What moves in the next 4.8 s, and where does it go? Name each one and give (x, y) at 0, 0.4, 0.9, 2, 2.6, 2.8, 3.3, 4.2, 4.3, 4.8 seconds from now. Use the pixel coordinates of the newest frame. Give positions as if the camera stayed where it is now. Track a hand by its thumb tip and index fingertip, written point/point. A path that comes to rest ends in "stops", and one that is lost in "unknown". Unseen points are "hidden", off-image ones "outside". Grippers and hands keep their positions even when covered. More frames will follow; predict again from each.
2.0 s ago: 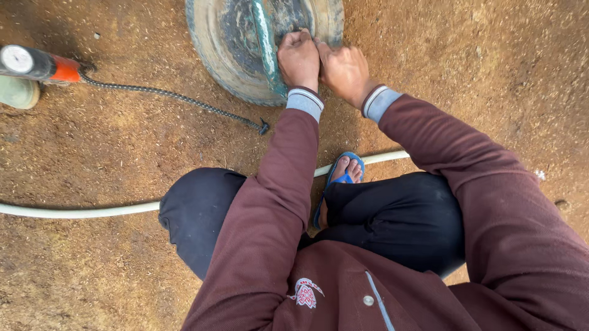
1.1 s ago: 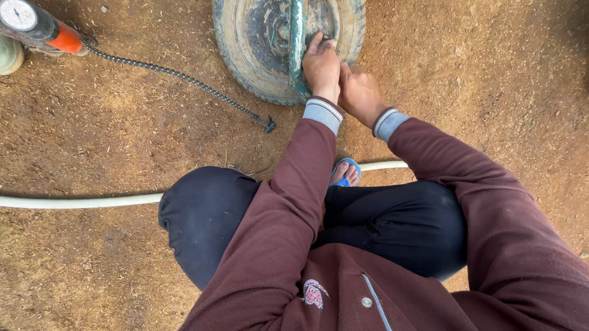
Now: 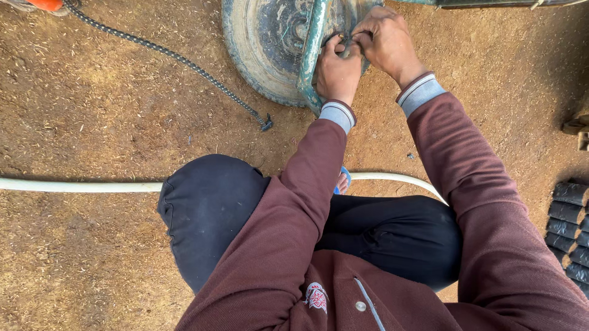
left hand: (357, 45)/(338, 37) (346, 51)/(344, 41) (342, 55)/(342, 40) (344, 47)/(342, 45) (349, 51)/(333, 45) (349, 52)/(333, 45) (351, 56)/(346, 50) (348, 58)/(346, 50) (347, 56)/(345, 47) (352, 61)/(350, 47)
right hand: (361, 39)/(358, 37) (364, 33)/(361, 32) (354, 17)/(358, 14) (347, 40)/(354, 25) (341, 42)/(342, 28) (339, 42)/(347, 28) (351, 43)/(355, 30) (332, 102)/(351, 75) (341, 99)/(354, 79) (365, 33)/(360, 36)

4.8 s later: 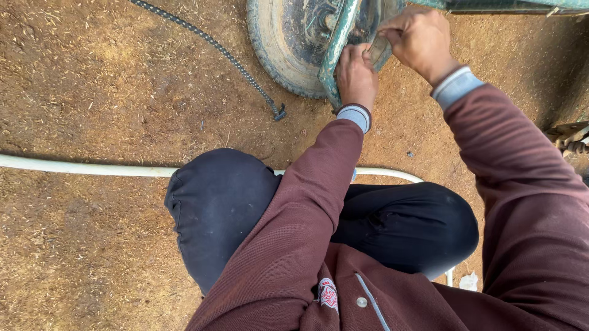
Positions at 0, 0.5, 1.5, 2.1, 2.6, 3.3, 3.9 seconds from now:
thin metal wire: (375, 39) hidden hidden hidden hidden (338, 61) hidden
left hand: (368, 57)/(366, 43) (359, 38)/(360, 44) (365, 34)/(359, 35) (351, 31)/(348, 40) (338, 29)/(338, 42) (347, 43)/(340, 34) (349, 50)/(348, 41)
right hand: (384, 29)/(379, 32) (373, 24)/(366, 24) (373, 43)/(376, 36) (370, 52)/(372, 43) (337, 80)/(346, 62) (337, 93)/(337, 83) (354, 34)/(388, 21)

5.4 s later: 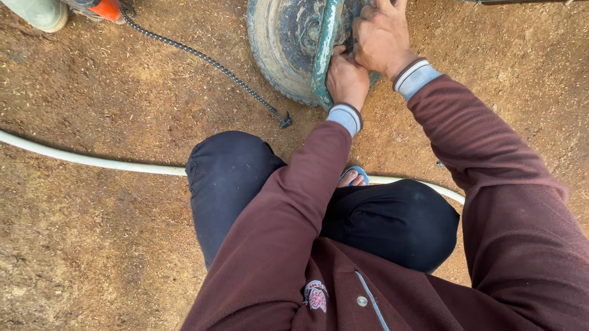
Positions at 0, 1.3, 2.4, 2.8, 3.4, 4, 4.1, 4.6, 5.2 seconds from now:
thin metal wire: hidden hidden (360, 43) hidden hidden (359, 58) (358, 60) (356, 68) (373, 55)
left hand: (354, 54)/(344, 52) (366, 40)/(349, 29) (352, 40)/(354, 36) (353, 49)/(347, 38) (354, 48)/(347, 43) (350, 43)/(346, 48) (350, 43)/(346, 48) (347, 47)/(346, 51) (361, 72)/(356, 49)

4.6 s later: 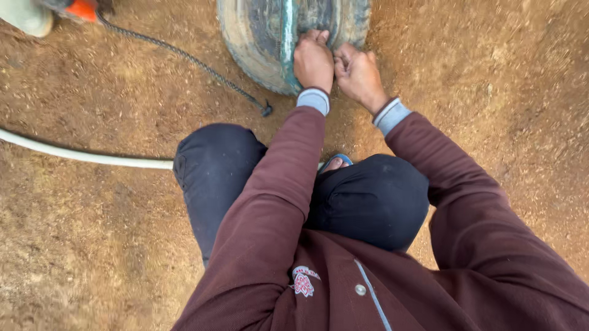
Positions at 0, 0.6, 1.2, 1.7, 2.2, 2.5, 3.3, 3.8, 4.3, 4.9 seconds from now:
thin metal wire: (332, 52) (348, 38) (365, 22) (352, 25) (350, 30) (345, 27) (353, 34) (337, 66) (367, 68) hidden
left hand: (322, 32)/(323, 36) (338, 57)/(332, 33) (336, 56)/(328, 15) (329, 53)/(325, 15) (327, 42)/(323, 16) (328, 34)/(327, 24) (344, 34)/(352, 34) (334, 61)/(336, 59) (355, 63)/(351, 61) outside
right hand: (339, 62)/(339, 62) (338, 37)/(342, 26) (392, 2)/outside (370, 33)/(370, 9) (363, 38)/outside (355, 33)/(353, 24) (358, 39)/(354, 38) (338, 69)/(339, 74) (374, 77)/(368, 74) outside

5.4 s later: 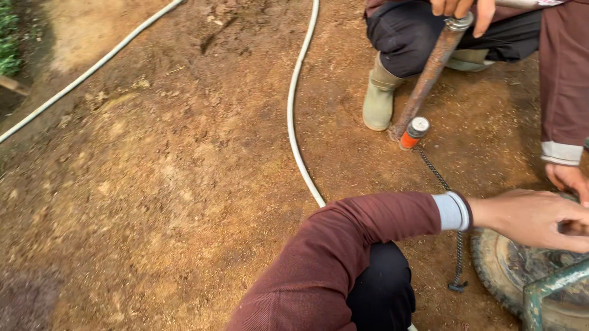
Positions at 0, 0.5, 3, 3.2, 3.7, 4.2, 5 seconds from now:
thin metal wire: hidden hidden outside outside hidden hidden (503, 258)
muddy wheelbarrow wheel: (550, 267) (550, 267) (550, 267) (550, 267) (550, 267) (530, 267) (525, 269)
right hand: (566, 219)/(564, 226) (578, 226)/(577, 226) outside outside (512, 293)/(522, 297) (517, 270)/(505, 270) (508, 261)/(510, 262)

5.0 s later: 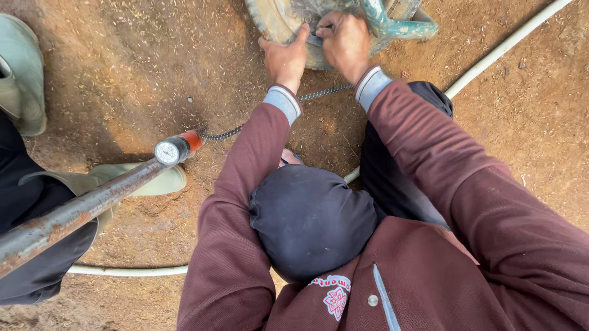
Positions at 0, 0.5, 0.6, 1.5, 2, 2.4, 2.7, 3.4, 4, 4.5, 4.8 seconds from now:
thin metal wire: (315, 32) (315, 35) (316, 34) (315, 32) (324, 41) (333, 51) (334, 53) (329, 54) (333, 53) (333, 49) (334, 46)
left hand: (307, 27)/(256, 41) (302, 40)/(274, 23) (311, 42)/(305, 27) (303, 33)/(308, 26) (321, 39)/(314, 33) (332, 36)/(323, 36) (334, 35)/(328, 40) (316, 39)/(318, 35) (328, 67)/(338, 65) (325, 67)/(325, 49) (327, 66)/(327, 48)
right hand: (318, 27)/(318, 24) (320, 32)/(318, 29) (320, 33)/(318, 31) (324, 31)/(320, 32) (336, 50)/(337, 45) (341, 57)/(338, 50) (336, 62)/(332, 52) (323, 69)/(334, 50) (335, 61)/(337, 56) (342, 50)/(337, 45) (340, 51)/(340, 44)

